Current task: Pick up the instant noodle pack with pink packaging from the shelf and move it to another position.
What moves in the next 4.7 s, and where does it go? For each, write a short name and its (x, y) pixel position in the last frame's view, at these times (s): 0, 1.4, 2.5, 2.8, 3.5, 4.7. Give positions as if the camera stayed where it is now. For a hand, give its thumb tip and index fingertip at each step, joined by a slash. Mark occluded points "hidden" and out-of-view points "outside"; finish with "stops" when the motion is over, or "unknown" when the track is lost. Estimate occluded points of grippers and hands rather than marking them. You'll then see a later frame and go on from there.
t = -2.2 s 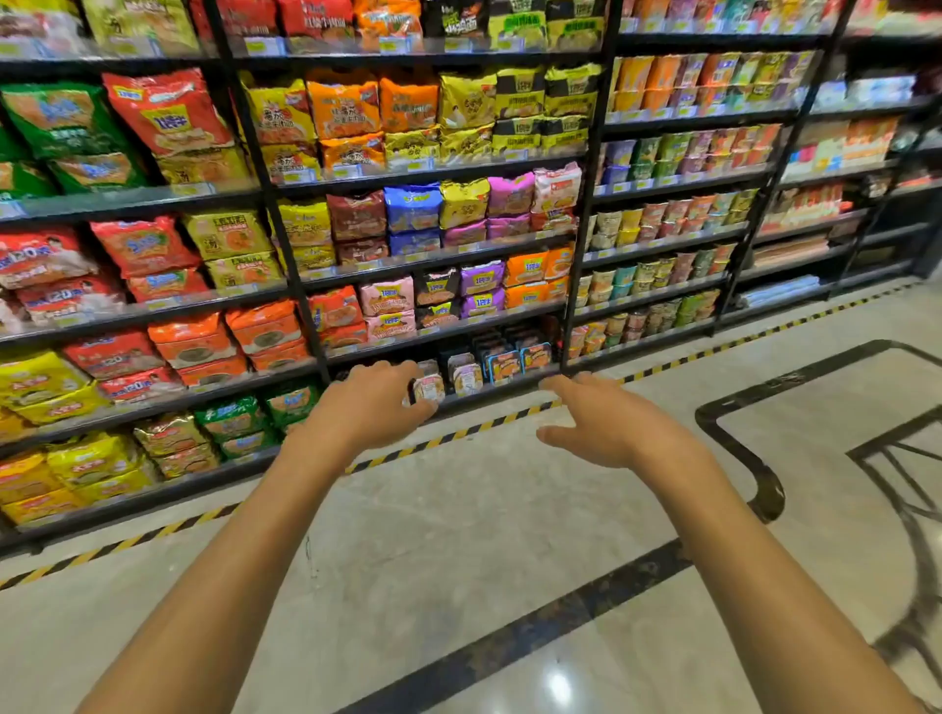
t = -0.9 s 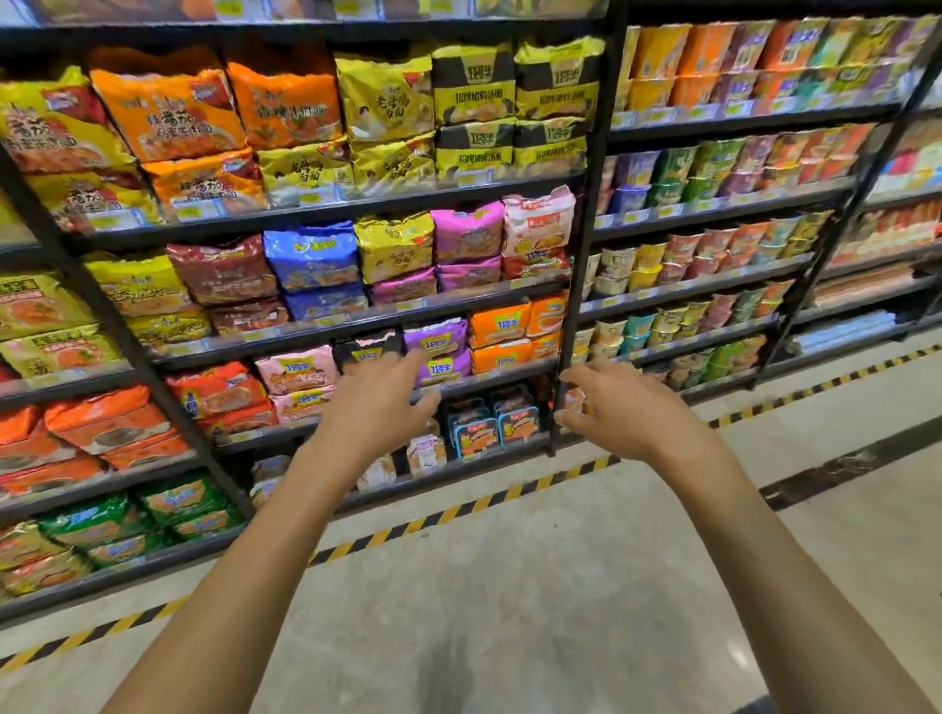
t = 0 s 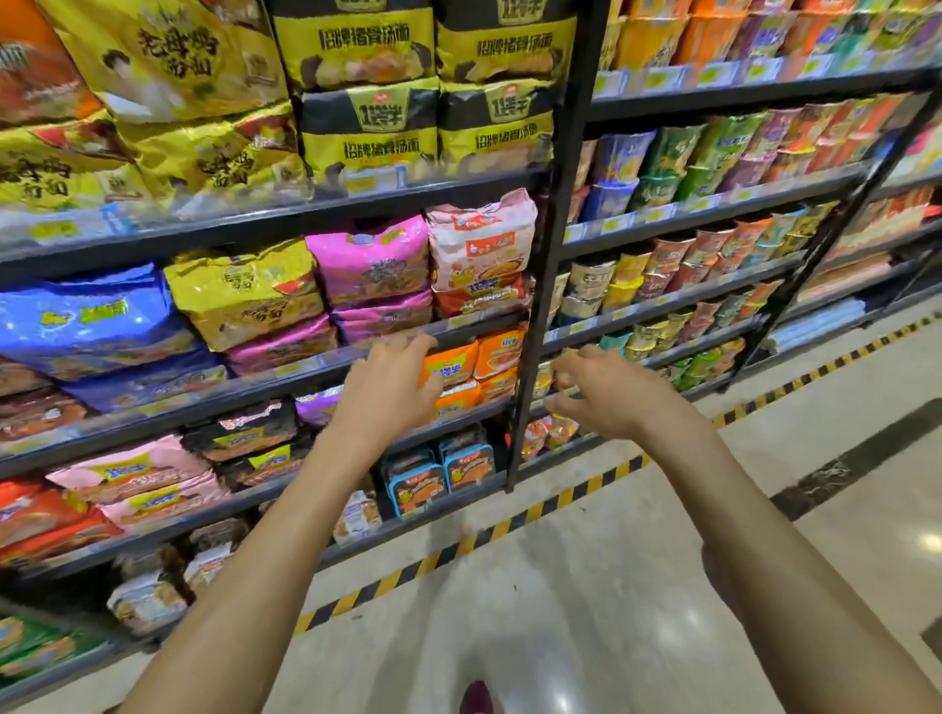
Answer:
pink instant noodle pack: (481, 243) (484, 234) (494, 243) (491, 253) (471, 344) outside
left hand: (438, 375)/(430, 339) (474, 281)/(437, 232) (497, 292)/(457, 251) (501, 294)/(447, 261) (466, 414)/(356, 405) unknown
right hand: (544, 395)/(551, 362) (513, 258)/(531, 205) (517, 286)/(536, 223) (514, 290)/(528, 227) (518, 394)/(527, 277) outside

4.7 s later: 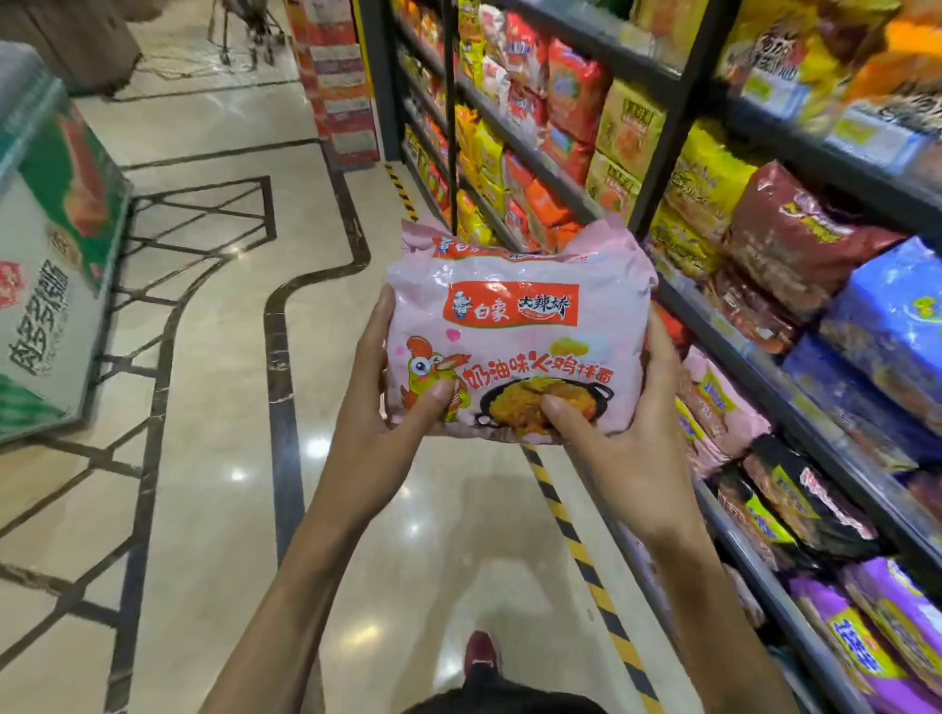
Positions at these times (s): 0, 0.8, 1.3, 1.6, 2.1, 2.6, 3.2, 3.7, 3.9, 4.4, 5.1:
pink instant noodle pack: (518, 336) (376, 109) (347, 27) outside outside outside outside outside outside outside outside
left hand: (445, 381)/(392, 292) (348, 150)/(314, 101) (327, 62)/(302, 24) (336, 28)/outside outside outside outside outside outside outside outside
right hand: (549, 401)/(645, 302) (404, 153)/(438, 99) (369, 63)/(399, 18) (376, 38)/outside outside outside outside outside outside outside outside

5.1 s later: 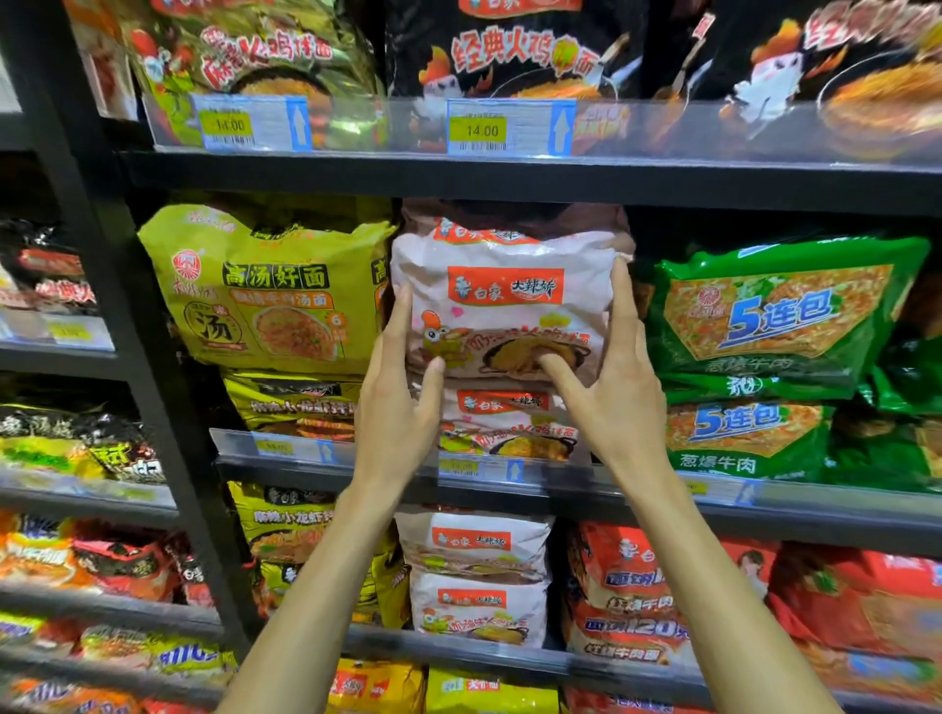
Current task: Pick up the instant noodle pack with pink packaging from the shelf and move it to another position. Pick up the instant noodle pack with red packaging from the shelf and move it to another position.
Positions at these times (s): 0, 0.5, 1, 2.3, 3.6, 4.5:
left hand: (436, 357)/(399, 288) (430, 378)/(403, 298) (439, 428)/(431, 364) outside outside outside
right hand: (545, 351)/(627, 261) (568, 381)/(629, 280) (597, 466)/(604, 384) outside outside outside

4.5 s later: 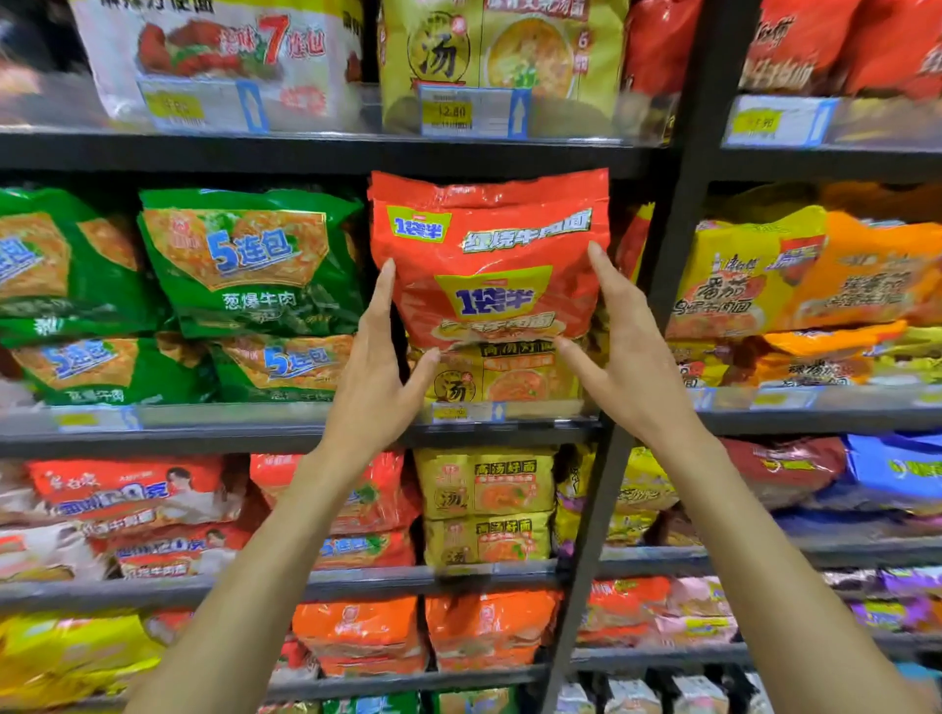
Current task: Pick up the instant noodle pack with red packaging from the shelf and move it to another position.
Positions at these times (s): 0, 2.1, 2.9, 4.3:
red instant noodle pack: (490, 262) (623, 504) outside outside
left hand: (436, 345)/(384, 261) (521, 600)/(486, 533) outside outside
right hand: (557, 337)/(601, 238) (679, 598)/(768, 464) outside outside

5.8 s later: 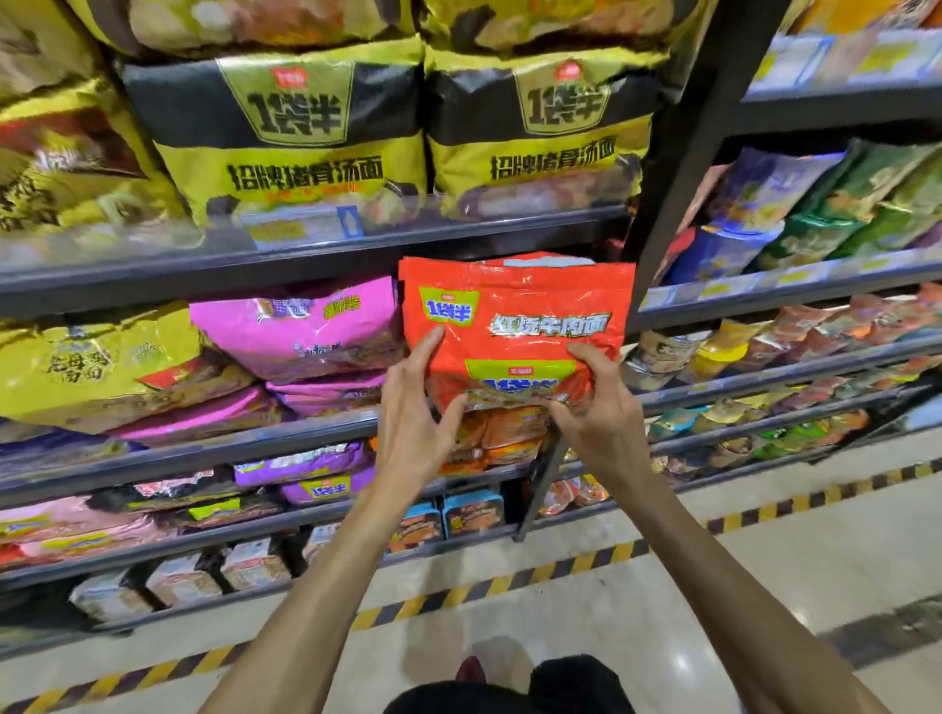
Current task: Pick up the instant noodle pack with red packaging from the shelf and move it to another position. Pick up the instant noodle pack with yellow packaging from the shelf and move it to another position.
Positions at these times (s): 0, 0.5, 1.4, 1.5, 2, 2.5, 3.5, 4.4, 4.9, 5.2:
red instant noodle pack: (515, 333) (496, 317) (493, 306) (494, 307) (502, 308) (498, 308) (499, 306) (497, 291) stops
left hand: (464, 397)/(437, 327) (444, 367)/(429, 309) (454, 320)/(425, 269) (453, 321)/(423, 269) (450, 332)/(425, 270) (446, 345)/(418, 284) (433, 379)/(419, 318) (225, 662)/(193, 588) outside unknown
right hand: (558, 402)/(575, 344) (552, 360)/(556, 313) (533, 316)/(565, 253) (531, 316)/(564, 252) (531, 324)/(569, 255) (543, 332)/(577, 258) (554, 362)/(572, 269) (452, 604)/(401, 486) outside unknown

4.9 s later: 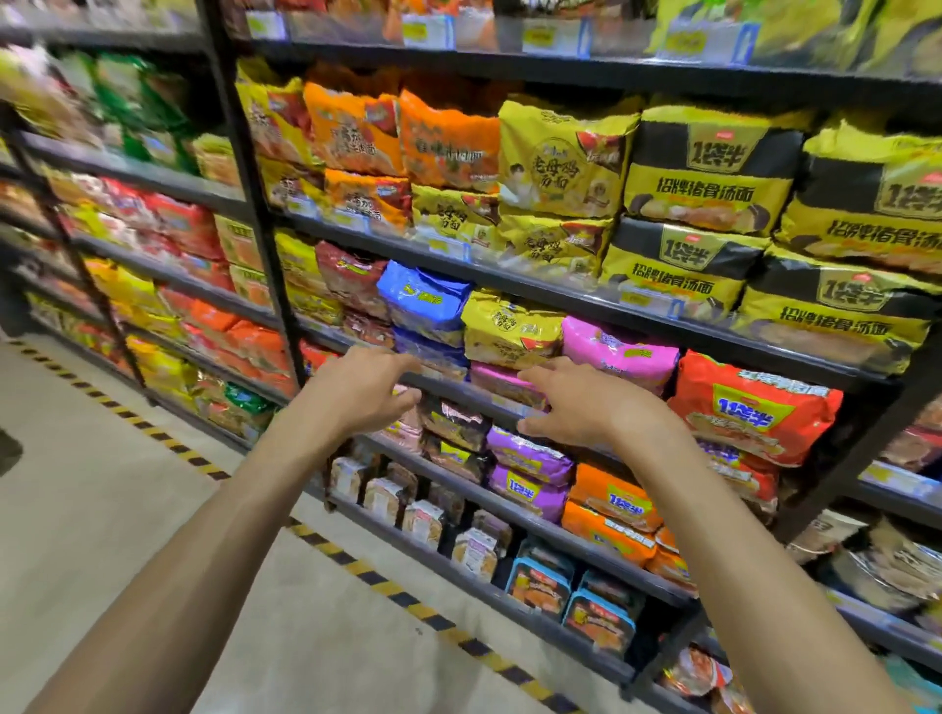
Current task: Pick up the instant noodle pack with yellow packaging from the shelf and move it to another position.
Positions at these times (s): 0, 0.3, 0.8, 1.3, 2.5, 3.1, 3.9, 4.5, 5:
left hand: (424, 390)/(421, 361) (265, 363)/(271, 331) (40, 327)/(56, 295) outside outside outside outside outside outside
right hand: (519, 423)/(521, 370) (348, 390)/(360, 338) (115, 351)/(140, 301) outside/(22, 266) outside outside outside outside outside

